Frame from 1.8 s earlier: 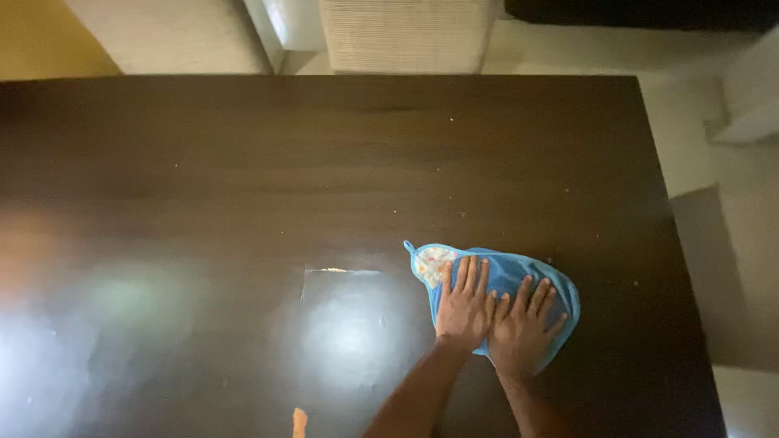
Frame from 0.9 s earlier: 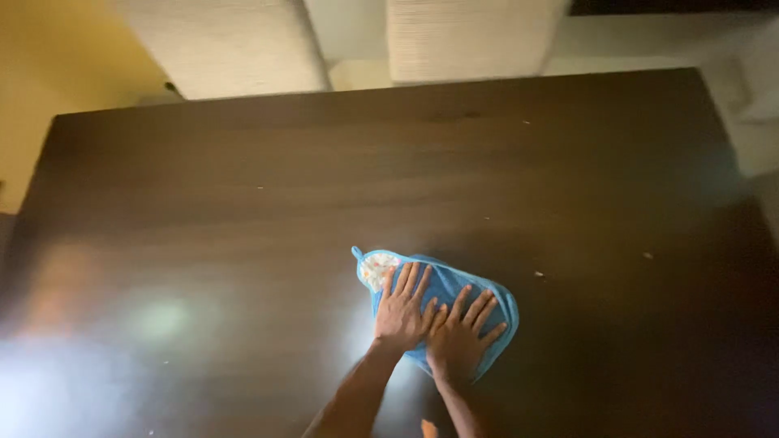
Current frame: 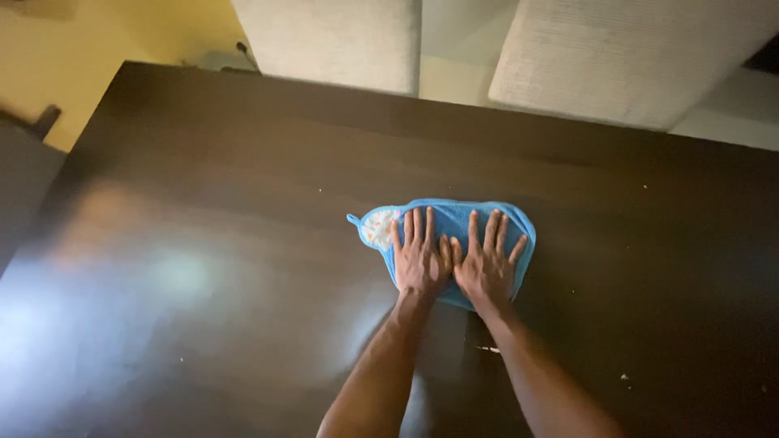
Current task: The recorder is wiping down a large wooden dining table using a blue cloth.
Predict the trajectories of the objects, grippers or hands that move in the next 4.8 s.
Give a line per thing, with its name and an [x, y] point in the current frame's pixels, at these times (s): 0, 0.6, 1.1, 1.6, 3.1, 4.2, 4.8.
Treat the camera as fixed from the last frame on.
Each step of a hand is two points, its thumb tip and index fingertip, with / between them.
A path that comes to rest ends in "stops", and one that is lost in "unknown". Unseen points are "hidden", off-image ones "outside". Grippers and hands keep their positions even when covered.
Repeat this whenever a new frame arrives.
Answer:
blue cloth with patterned tip: [454, 247] [471, 204] [606, 221] [677, 295] [469, 378] [307, 297] [364, 322]
left hand: [445, 239]/[426, 209] [468, 195]/[436, 170] [608, 216]/[576, 181] [681, 292]/[653, 253] [465, 375]/[451, 333] [297, 294]/[271, 278] [358, 322]/[339, 289]
right hand: [454, 242]/[478, 212] [475, 194]/[491, 162] [612, 212]/[639, 181] [681, 282]/[714, 256] [475, 367]/[507, 346] [309, 291]/[321, 255] [373, 320]/[394, 291]

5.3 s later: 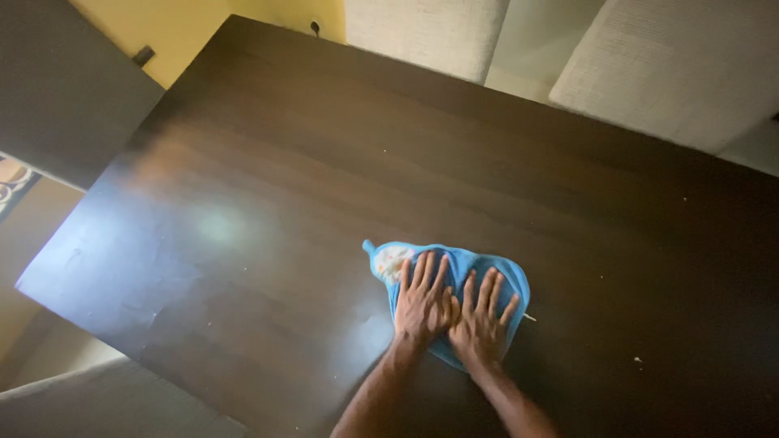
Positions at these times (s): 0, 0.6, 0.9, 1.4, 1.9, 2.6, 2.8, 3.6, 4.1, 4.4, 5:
blue cloth with patterned tip: [454, 298] [490, 297] [511, 315] [506, 334] [515, 321] [516, 314] [485, 291] [425, 277] [499, 327] [607, 349] [681, 407]
left hand: [451, 293]/[442, 255] [487, 295]/[462, 266] [509, 311]/[510, 273] [507, 343]/[491, 305] [521, 305]/[509, 271] [513, 293]/[506, 260] [479, 271]/[466, 241] [416, 267]/[391, 246] [496, 313]/[464, 285] [608, 335]/[579, 297] [696, 398]/[695, 354]
right hand: [453, 302]/[475, 272] [494, 292]/[512, 260] [511, 319]/[539, 302] [510, 337]/[522, 301] [507, 327]/[555, 311] [527, 312]/[557, 300] [489, 287]/[520, 269] [426, 272]/[438, 238] [504, 321]/[519, 287] [610, 345]/[633, 315] [684, 405]/[728, 411]

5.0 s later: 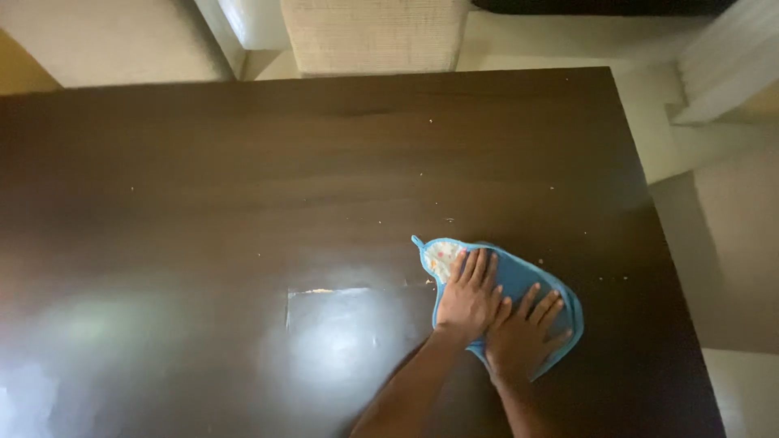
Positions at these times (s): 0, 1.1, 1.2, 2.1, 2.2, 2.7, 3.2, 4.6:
blue cloth with patterned tip: [503, 304] [286, 272] [256, 273] [95, 361] [100, 368] [167, 378] [300, 346] [547, 390]
left hand: [503, 293]/[492, 257] [269, 261]/[246, 235] [237, 264]/[210, 242] [64, 368]/[28, 376] [69, 374]/[38, 380] [160, 379]/[125, 383] [288, 339]/[254, 325] [551, 382]/[541, 338]
right hand: [507, 300]/[540, 287] [290, 268]/[313, 237] [261, 268]/[284, 234] [93, 352]/[85, 312] [99, 355]/[90, 317] [166, 373]/[143, 346] [302, 334]/[300, 297] [551, 382]/[589, 374]

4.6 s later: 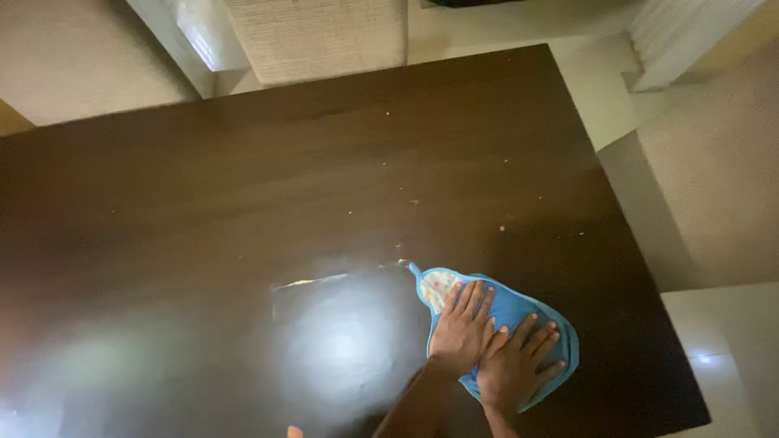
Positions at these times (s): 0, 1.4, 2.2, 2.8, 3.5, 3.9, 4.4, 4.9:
blue cloth with patterned tip: [499, 335] [188, 367] [206, 421] [388, 360] [498, 356] [511, 341] [522, 333] [525, 322]
left hand: [499, 325]/[489, 289] [154, 375]/[127, 364] [177, 427]/[144, 428] [370, 355]/[342, 337] [499, 346]/[499, 311] [512, 330]/[516, 291] [521, 319]/[522, 282] [525, 306]/[519, 270]
right hand: [503, 328]/[536, 317] [198, 367]/[200, 318] [224, 410]/[203, 380] [393, 361]/[396, 321] [494, 352]/[533, 353] [505, 337]/[545, 344] [519, 327]/[559, 329] [524, 315]/[562, 310]

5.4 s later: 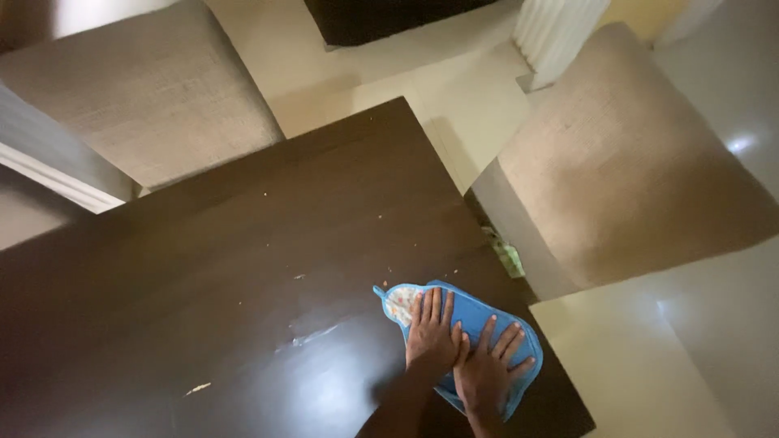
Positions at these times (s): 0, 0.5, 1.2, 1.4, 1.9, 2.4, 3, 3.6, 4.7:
blue cloth with patterned tip: [465, 342] [459, 300] [452, 273] [449, 262] [431, 241] [392, 219] [389, 209] [398, 219] [488, 316]
left hand: [460, 326]/[446, 291] [451, 286]/[430, 259] [444, 258]/[416, 240] [442, 247]/[414, 230] [423, 227]/[396, 213] [385, 209]/[358, 198] [377, 198]/[349, 189] [389, 209]/[361, 197] [476, 305]/[445, 289]
right hand: [465, 337]/[496, 320] [460, 295]/[481, 268] [455, 267]/[468, 237] [454, 255]/[464, 225] [435, 235]/[442, 207] [397, 214]/[403, 184] [387, 201]/[395, 172] [398, 212]/[405, 181] [486, 308]/[492, 274]

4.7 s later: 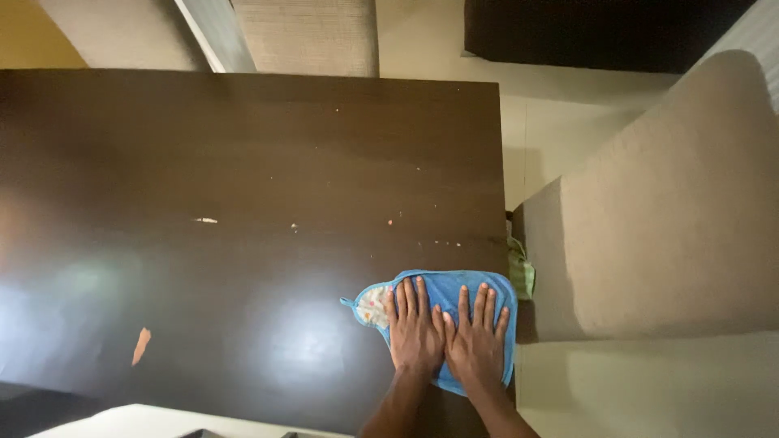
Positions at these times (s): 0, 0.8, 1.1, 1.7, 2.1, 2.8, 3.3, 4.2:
blue cloth with patterned tip: [444, 325] [442, 372] [441, 348] [445, 289] [441, 255] [426, 207] [422, 180] [417, 189]
left hand: [437, 308]/[415, 279] [443, 367]/[417, 331] [441, 338]/[418, 303] [440, 275]/[418, 245] [436, 243]/[416, 215] [423, 194]/[405, 170] [421, 167]/[403, 144] [413, 178]/[396, 156]
right hand: [446, 317]/[468, 287] [450, 375]/[470, 340] [448, 344]/[468, 313] [448, 284]/[472, 255] [444, 253]/[466, 227] [431, 203]/[451, 180] [428, 177]/[449, 154] [420, 183]/[441, 161]

